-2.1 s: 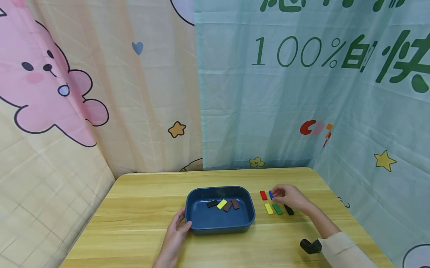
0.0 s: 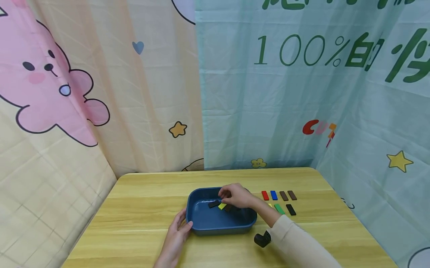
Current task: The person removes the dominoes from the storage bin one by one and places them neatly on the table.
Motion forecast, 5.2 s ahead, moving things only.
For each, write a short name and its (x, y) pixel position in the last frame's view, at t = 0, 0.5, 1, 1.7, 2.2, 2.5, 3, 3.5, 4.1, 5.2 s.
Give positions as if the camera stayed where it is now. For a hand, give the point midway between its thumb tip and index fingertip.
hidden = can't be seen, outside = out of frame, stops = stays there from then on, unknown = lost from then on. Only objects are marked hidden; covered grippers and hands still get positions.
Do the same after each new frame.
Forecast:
black domino: (214, 204) (214, 204) (214, 204) (211, 206) (212, 203) (214, 201) (219, 198) (228, 194) (240, 191) (260, 190)
right hand: (219, 200) (212, 202) (209, 204) (208, 208) (209, 206) (210, 204) (216, 201) (226, 196) (238, 193) (258, 192)

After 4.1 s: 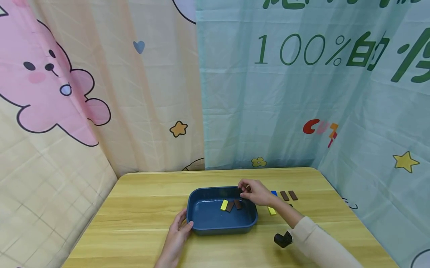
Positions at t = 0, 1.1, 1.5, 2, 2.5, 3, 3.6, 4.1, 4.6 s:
black domino: (241, 191) (261, 190) (269, 191) (280, 193) (290, 197) (299, 205) (302, 210) stops
right hand: (239, 193) (259, 192) (267, 193) (280, 195) (288, 199) (298, 205) (300, 208) (301, 206) (295, 201)

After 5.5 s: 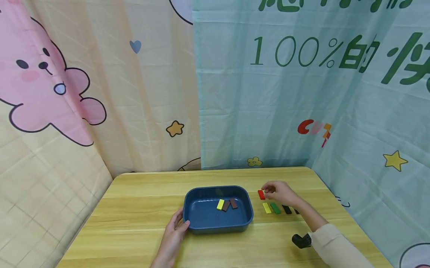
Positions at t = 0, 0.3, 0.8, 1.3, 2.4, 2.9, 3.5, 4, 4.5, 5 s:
yellow domino: (220, 204) (220, 204) (220, 204) (220, 204) (220, 204) (220, 206) (220, 205) (220, 204) (221, 203) (229, 197)
right hand: (263, 194) (255, 194) (240, 194) (232, 195) (216, 205) (216, 208) (216, 208) (215, 204) (217, 203) (226, 197)

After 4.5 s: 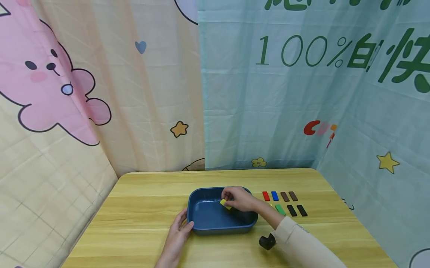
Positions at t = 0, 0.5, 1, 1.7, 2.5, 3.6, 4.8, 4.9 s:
yellow domino: (226, 204) (234, 198) (242, 196) (257, 197) (272, 215) (278, 224) stops
right hand: (221, 204) (230, 198) (239, 195) (254, 196) (270, 213) (276, 222) (253, 195) (249, 193)

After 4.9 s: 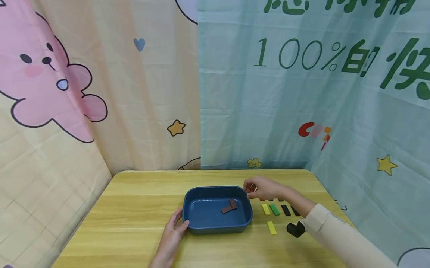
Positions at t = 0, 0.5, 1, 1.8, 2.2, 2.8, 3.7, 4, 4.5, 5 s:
brown domino: (226, 209) (226, 209) (226, 209) (224, 209) (223, 207) (226, 199) (241, 194) (248, 195) (256, 197) (264, 204)
right hand: (245, 196) (233, 195) (224, 202) (222, 213) (221, 212) (224, 202) (240, 196) (246, 196) (255, 197) (262, 203)

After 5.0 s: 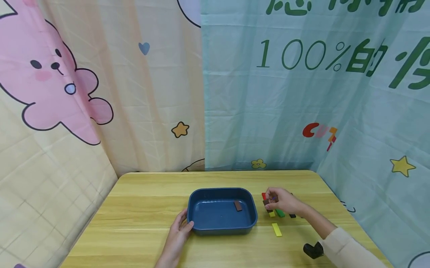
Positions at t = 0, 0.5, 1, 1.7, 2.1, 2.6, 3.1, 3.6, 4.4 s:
brown domino: (268, 205) (277, 214) (286, 225) (286, 228) stops
right hand: (267, 205) (275, 215) (284, 223) (285, 227) (286, 228) (283, 220) (277, 210) (266, 202) (240, 201)

